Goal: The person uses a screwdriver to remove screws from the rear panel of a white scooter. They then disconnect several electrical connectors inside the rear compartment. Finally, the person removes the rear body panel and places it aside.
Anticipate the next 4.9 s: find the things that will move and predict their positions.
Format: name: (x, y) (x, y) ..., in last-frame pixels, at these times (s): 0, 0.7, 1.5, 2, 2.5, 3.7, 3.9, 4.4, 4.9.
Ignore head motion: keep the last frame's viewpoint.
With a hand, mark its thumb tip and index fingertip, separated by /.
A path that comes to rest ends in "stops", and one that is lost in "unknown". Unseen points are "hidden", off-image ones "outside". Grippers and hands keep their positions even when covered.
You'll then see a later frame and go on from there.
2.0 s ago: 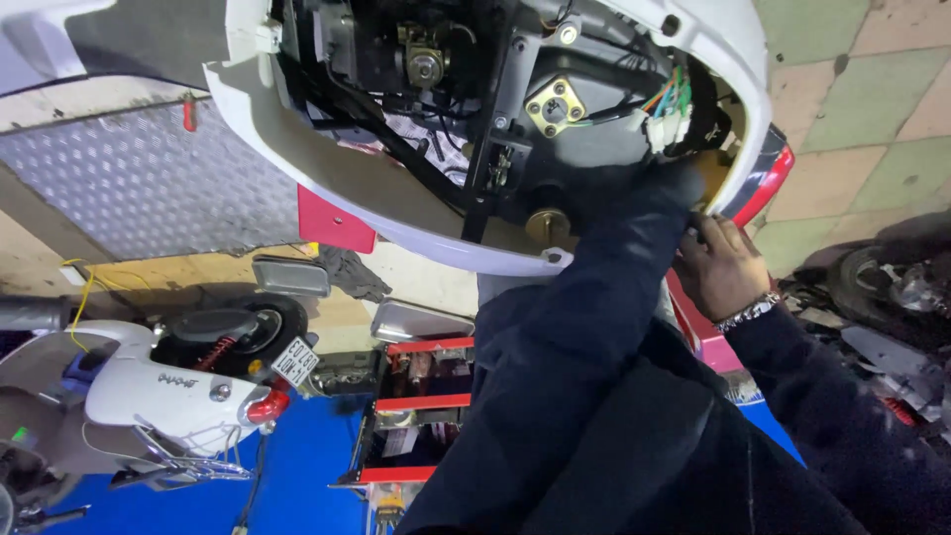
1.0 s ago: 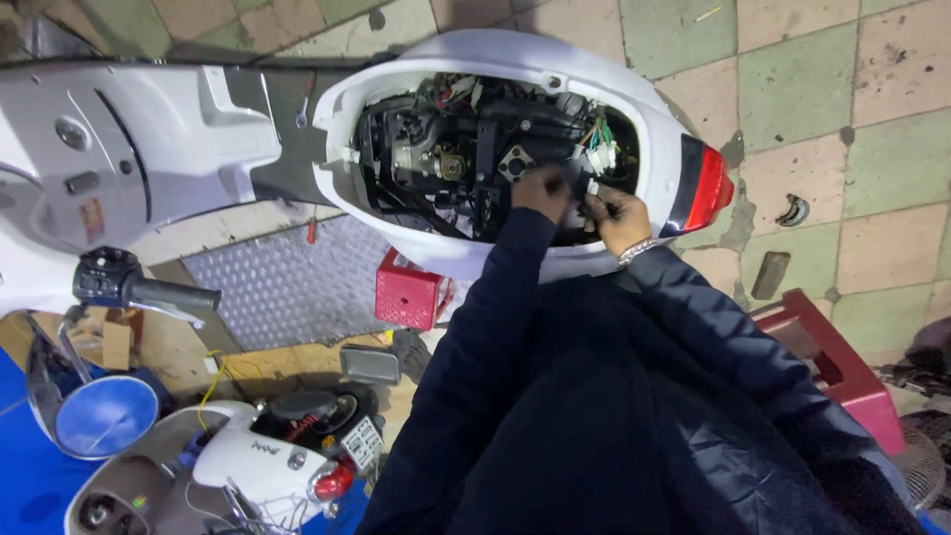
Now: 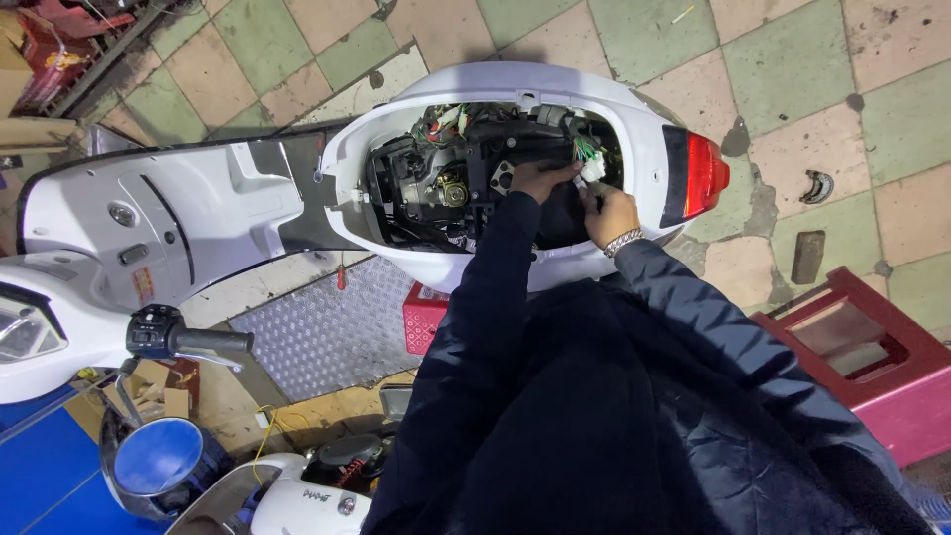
white scooter rear body panel with red tail light: (520, 171) (520, 171) (520, 171) (522, 184) (509, 180) (501, 184) stops
left hand: (588, 163)/(572, 163) (590, 160)/(580, 171) (591, 171)/(579, 176) (535, 291)/(516, 259) (533, 223)/(518, 200) (639, 202)/(642, 173) (607, 210)/(612, 187) (400, 268)/(362, 258) (401, 259)/(370, 255)
right hand: (580, 189)/(583, 190) (584, 184)/(581, 189) (582, 190)/(586, 190) (653, 194)/(655, 150) (627, 204)/(646, 134) (622, 206)/(645, 138) (621, 203)/(647, 145) (600, 199)/(611, 136) (587, 210)/(600, 146)

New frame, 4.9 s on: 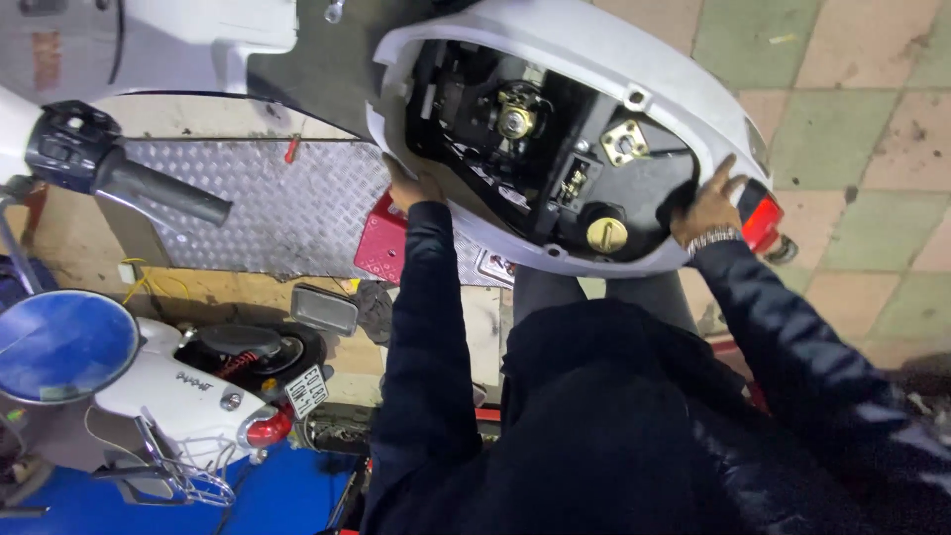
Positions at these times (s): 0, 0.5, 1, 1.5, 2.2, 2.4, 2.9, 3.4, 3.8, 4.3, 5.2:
white scooter rear body panel with red tail light: (568, 137) (576, 153) (605, 156) (587, 158) (527, 174) (528, 172) (540, 164) (533, 148) (531, 149) (602, 185) (630, 180)
left hand: (419, 174)/(383, 154) (646, 249)/(643, 228) (662, 232)/(649, 227) (656, 240)/(642, 224) (692, 275)/(661, 228) (699, 275)/(681, 227) (662, 264)/(647, 239) (488, 225)/(436, 213) (481, 221)/(436, 214) (601, 224)/(580, 222) (678, 202)/(665, 183)
right hand: (676, 217)/(731, 158) (727, 225)/(759, 193) (732, 237)/(773, 203) (726, 226)/(676, 204) (715, 246)/(692, 214) (697, 232)/(684, 209) (705, 221)/(685, 200) (686, 150)/(673, 81) (668, 145)/(665, 84) (761, 133)/(768, 124) (783, 232)/(783, 191)

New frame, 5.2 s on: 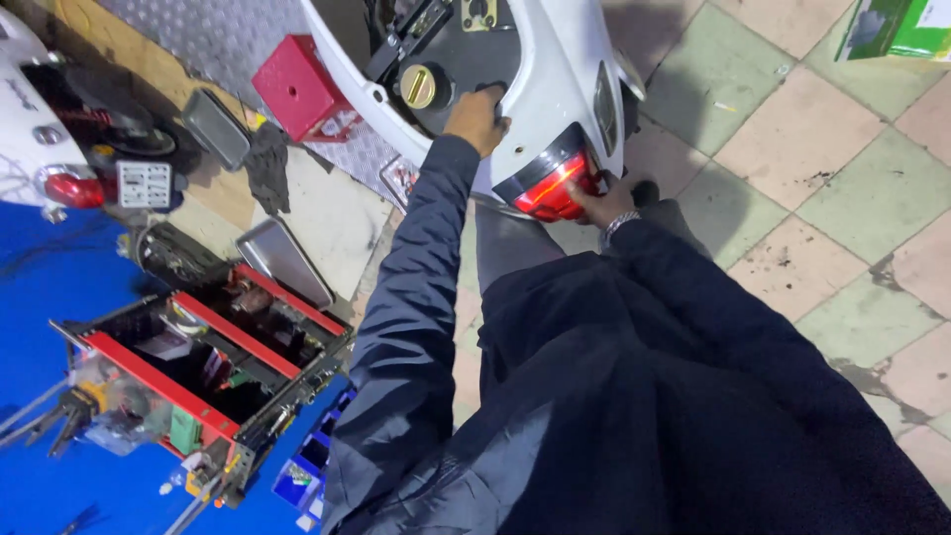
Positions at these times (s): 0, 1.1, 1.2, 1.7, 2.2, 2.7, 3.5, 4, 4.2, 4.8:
white scooter rear body panel with red tail light: (475, 74) (451, 45) (453, 41) (459, 45) outside outside outside outside outside outside
left hand: (505, 120)/(504, 96) (514, 152)/(492, 103) (517, 150)/(492, 105) (518, 166)/(483, 123) (510, 109)/(447, 111) (484, 94)/(449, 152) (485, 131)/(470, 181) (471, 100)/(457, 151) (479, 105)/(459, 155) (457, 82)/(458, 138)
right hand: (563, 186)/(601, 172) (560, 186)/(601, 177) (558, 178)/(599, 169) (661, 162)/(676, 161) outside outside outside outside outside outside

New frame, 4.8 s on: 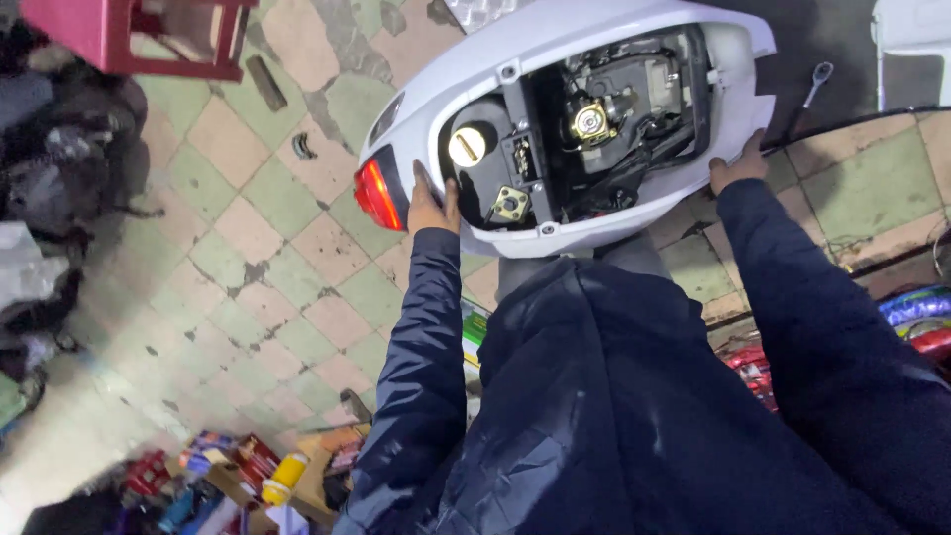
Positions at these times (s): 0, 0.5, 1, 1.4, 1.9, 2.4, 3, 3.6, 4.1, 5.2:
white scooter rear body panel with red tail light: (572, 126) (538, 128) (514, 135) (526, 133) (484, 151) (517, 145) (581, 74) (618, 27) (632, 31) (656, 98)
left hand: (452, 182)/(413, 159) (431, 213)/(392, 208) (401, 200)/(359, 193) (384, 215)/(382, 218) (391, 216)/(413, 211) (383, 216)/(400, 218) (568, 71)/(550, 6) (580, 9)/outside (570, 24)/outside (728, 184)/(703, 144)
right hand: (720, 155)/(760, 127) (505, 230)/(498, 214) (463, 207)/(480, 214) (457, 206)/(474, 204) (464, 215)/(480, 201) (458, 221)/(477, 210) (745, 75)/(785, 39) (762, 70)/(763, 38) (774, 73)/(771, 59) (696, 210)/(707, 187)

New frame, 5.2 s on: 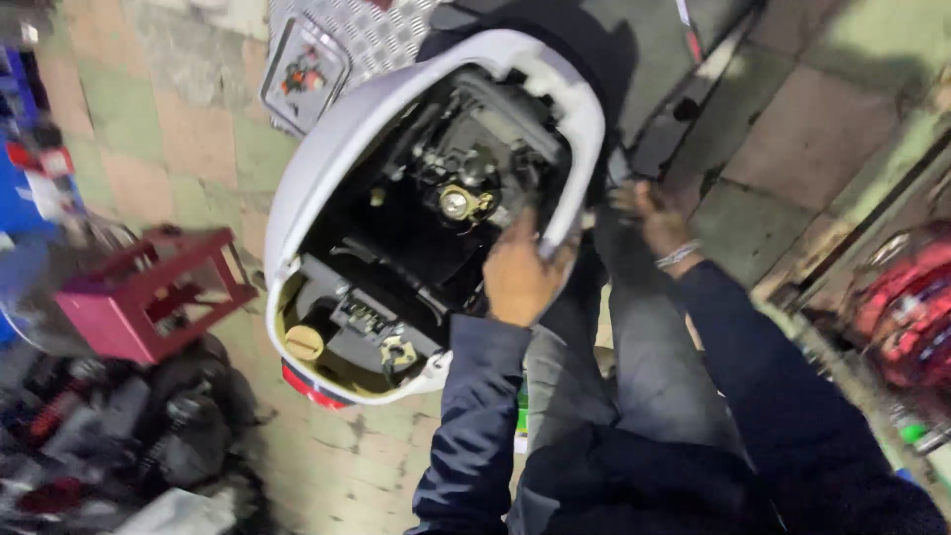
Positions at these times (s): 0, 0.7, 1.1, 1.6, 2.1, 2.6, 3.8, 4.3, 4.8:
white scooter rear body panel with red tail light: (431, 215) (552, 136) (556, 138) (565, 135) (563, 141) (569, 140) (588, 149) (566, 187) (442, 222)
left hand: (574, 243)/(528, 210) (593, 228)/(565, 240) (597, 227)/(561, 222) (598, 225)/(567, 219) (598, 220)/(565, 215) (602, 215)/(560, 207) (611, 210)/(571, 208) (618, 252)/(596, 234) (355, 389)/(334, 388)
right hand: (650, 210)/(641, 183) (616, 158)/(623, 127) (607, 175)/(612, 132) (596, 175)/(603, 170) (583, 185)/(596, 177) (585, 190)/(585, 185) (574, 190)/(559, 206) (660, 164)/(687, 140) (509, 278)/(536, 286)

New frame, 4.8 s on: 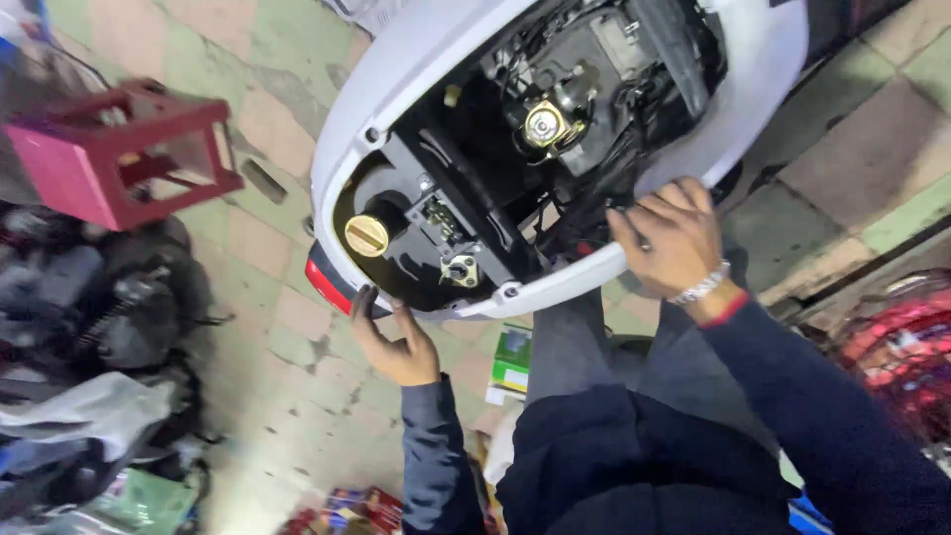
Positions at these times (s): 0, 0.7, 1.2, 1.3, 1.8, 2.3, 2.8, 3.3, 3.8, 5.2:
white scooter rear body panel with red tail light: (550, 126) (484, 130) (455, 164) (423, 181) (334, 233) (375, 204) (425, 177) (391, 121) (474, 27) outside
left hand: (395, 298)/(370, 291) (371, 266)/(328, 268) (381, 302)/(350, 291) (375, 326)/(355, 312) (306, 282)/(292, 270) (312, 208)/(344, 205) (325, 161)/(354, 162) (328, 97)/(345, 46) outside outside
right hand: (606, 212)/(631, 228) (606, 200)/(624, 222) (593, 211)/(605, 217) (543, 231)/(557, 218) (328, 294)/(333, 260) (405, 259)/(420, 253) (353, 268)/(394, 262) (342, 100)/(388, 108) (407, 17)/(489, 28) outside

